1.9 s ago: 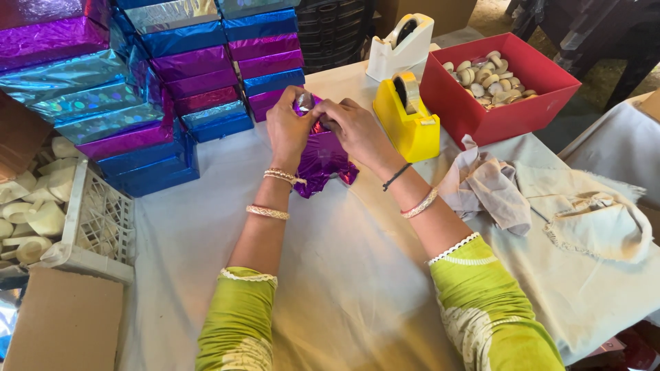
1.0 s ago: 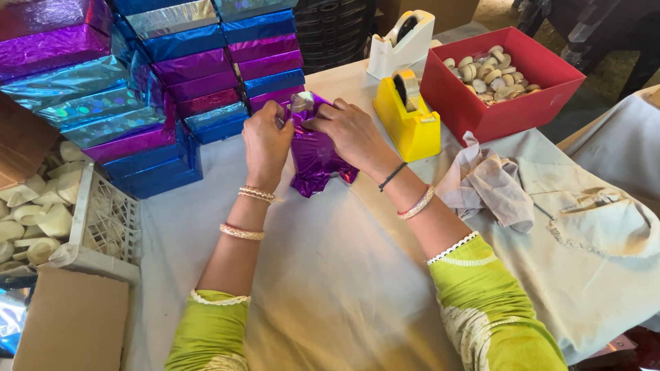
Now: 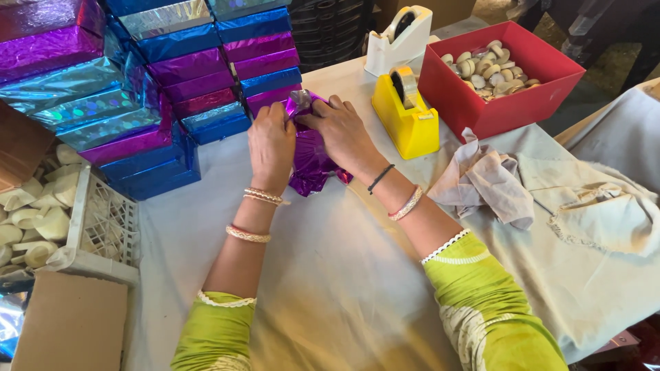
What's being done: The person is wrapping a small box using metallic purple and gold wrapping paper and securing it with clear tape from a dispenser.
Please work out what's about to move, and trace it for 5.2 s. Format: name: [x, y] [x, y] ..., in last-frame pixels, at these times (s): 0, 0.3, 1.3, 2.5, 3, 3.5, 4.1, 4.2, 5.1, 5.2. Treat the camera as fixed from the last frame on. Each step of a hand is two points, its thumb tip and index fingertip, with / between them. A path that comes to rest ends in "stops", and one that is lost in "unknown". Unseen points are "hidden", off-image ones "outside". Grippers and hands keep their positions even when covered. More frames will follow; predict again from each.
left hand: [288, 121]/[282, 119] [294, 122]/[289, 120] [290, 118]/[289, 116] [301, 131]/[307, 126] [280, 109]/[276, 84] [292, 107]/[296, 94] [293, 109]/[297, 104] [296, 110]/[297, 105] [295, 124]/[301, 121] [297, 127]/[302, 123]
right hand: [317, 128]/[299, 121] [319, 126]/[301, 122] [314, 125]/[300, 118] [322, 109]/[324, 84] [322, 115]/[320, 89] [330, 104]/[321, 92] [326, 104]/[323, 102] [324, 107]/[323, 104] [329, 118]/[325, 116] [332, 121]/[327, 117]

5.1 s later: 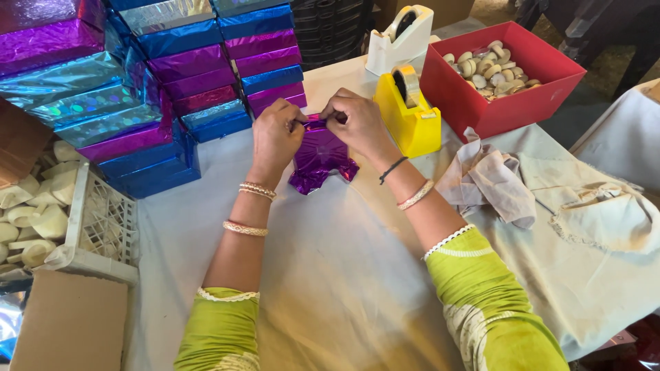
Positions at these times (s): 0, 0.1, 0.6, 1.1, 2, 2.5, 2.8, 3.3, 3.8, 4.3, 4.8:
small box in metallic purple wrapping paper: [320, 151] [320, 152] [322, 146] [323, 143] [313, 135] stops
piece of clear tape: hidden hidden hidden hidden hidden hidden [427, 90] [432, 96] [434, 105] [436, 115] [438, 117]
left hand: [297, 123]/[302, 120] [299, 126]/[303, 122] [309, 133]/[304, 120] [306, 134]/[315, 115] [299, 132]/[307, 110] [301, 130]/[306, 109] stops
right hand: [330, 118]/[327, 115] [333, 120]/[328, 117] [335, 128]/[331, 119] [333, 123]/[332, 115] [437, 105]/[438, 104] [428, 93]/[432, 96] [433, 93]/[437, 94] [445, 98]/[446, 97] [440, 111]/[446, 111] [439, 116]/[439, 119] [437, 118]/[439, 122]

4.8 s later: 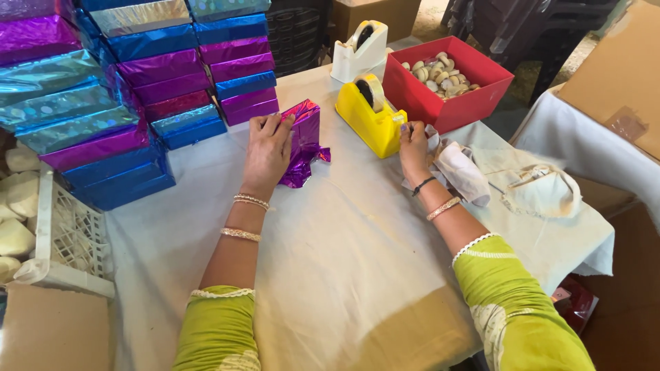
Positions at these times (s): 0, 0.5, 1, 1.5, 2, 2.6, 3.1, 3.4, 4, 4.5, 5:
small box in metallic purple wrapping paper: [300, 139] [302, 138] [301, 143] [302, 143] [301, 140] [301, 141] [256, 118] [258, 108] [290, 119] [280, 139] [283, 140]
piece of clear tape: [402, 124] [373, 121] [296, 109] hidden hidden hidden hidden hidden hidden hidden hidden
left hand: [290, 134]/[292, 116] [292, 133]/[294, 115] [290, 133]/[293, 113] [292, 133]/[290, 114] [290, 134]/[295, 114] [295, 140]/[296, 108] [229, 118]/[199, 99] [230, 126]/[207, 120] [273, 131]/[252, 103] [268, 129]/[245, 101] [271, 137]/[250, 95]
right hand: [402, 125]/[404, 128] [379, 117]/[383, 117] [299, 103]/[304, 100] [301, 109]/[301, 96] [305, 108]/[311, 96] [316, 110]/[315, 106] [306, 167]/[307, 181] [279, 135]/[275, 128] [306, 127]/[304, 101] [297, 138]/[283, 111] [284, 129]/[283, 110]

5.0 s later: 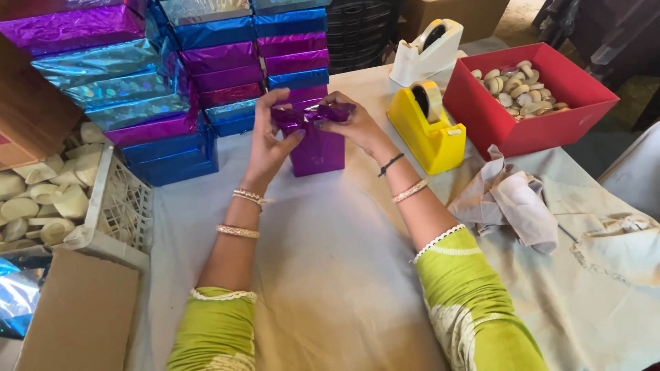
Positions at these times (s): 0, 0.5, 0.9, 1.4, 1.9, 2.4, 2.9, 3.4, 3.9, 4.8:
left hand: [303, 135]/[285, 91] [307, 129]/[306, 115] [309, 122]/[306, 109] [306, 125]/[299, 79] [311, 123]/[299, 76] [311, 122]/[299, 77] [311, 122]/[299, 78] [307, 116]/[302, 82] [281, 88]/[263, 81] [292, 125]/[280, 122]
right hand: [318, 128]/[321, 108] [319, 125]/[319, 109] [319, 122]/[315, 105] [318, 117]/[321, 104] [336, 83]/[344, 72] [338, 94]/[341, 75] [336, 106]/[339, 79] [322, 135]/[316, 130] [318, 138]/[307, 121] [317, 141]/[297, 122]

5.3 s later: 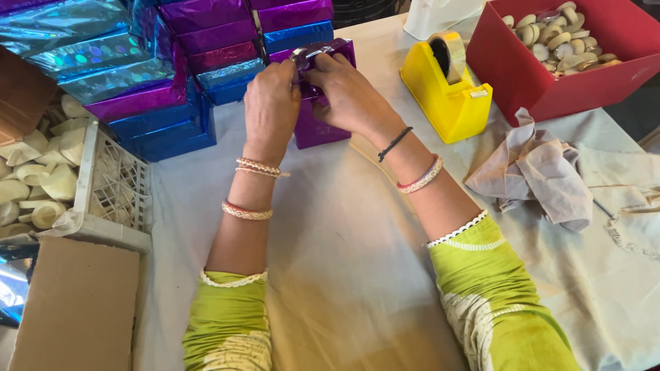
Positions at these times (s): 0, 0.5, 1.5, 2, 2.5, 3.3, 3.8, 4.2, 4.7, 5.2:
small box in metallic purple wrapping paper: [321, 99] [322, 101] [321, 99] [322, 100] [325, 99] [333, 97] stops
left hand: [295, 85]/[293, 73] [297, 89]/[303, 86] [291, 92]/[306, 79] [292, 88]/[297, 79] [309, 100]/[309, 96] [324, 118]/[322, 97] [323, 114]/[322, 97] [324, 115]/[326, 91] [326, 109]/[330, 90] [321, 108]/[319, 52]
right hand: [316, 104]/[304, 84] [333, 86]/[316, 59] [332, 82]/[316, 62] [336, 88]/[316, 86] [333, 88]/[320, 85] [321, 53]/[324, 48] [347, 72]/[365, 42] [348, 71]/[356, 44] [340, 67]/[349, 61] [341, 73]/[339, 66]

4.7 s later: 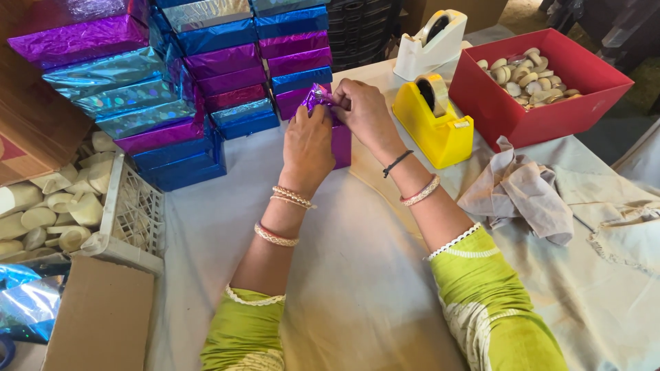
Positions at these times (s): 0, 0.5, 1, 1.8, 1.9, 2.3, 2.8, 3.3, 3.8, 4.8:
small box in metallic purple wrapping paper: [330, 130] [328, 132] [328, 134] [326, 134] [326, 134] [323, 135] [323, 135] [316, 135] [308, 135] [310, 137]
left hand: [322, 144]/[325, 127] [317, 143]/[314, 96] [317, 143]/[317, 119] [314, 145]/[312, 131] [315, 146]/[313, 132] [314, 148]/[311, 136] [311, 146]/[310, 133] [307, 144]/[305, 133] [285, 110]/[277, 85] [293, 103]/[290, 102]
right hand: [333, 108]/[340, 102] [334, 113]/[332, 107] [334, 121]/[327, 117] [328, 109]/[323, 84] [319, 108]/[317, 83] [321, 86]/[319, 72] [332, 82]/[338, 77] [314, 114]/[319, 99] [309, 115]/[316, 93] [313, 106]/[310, 92]

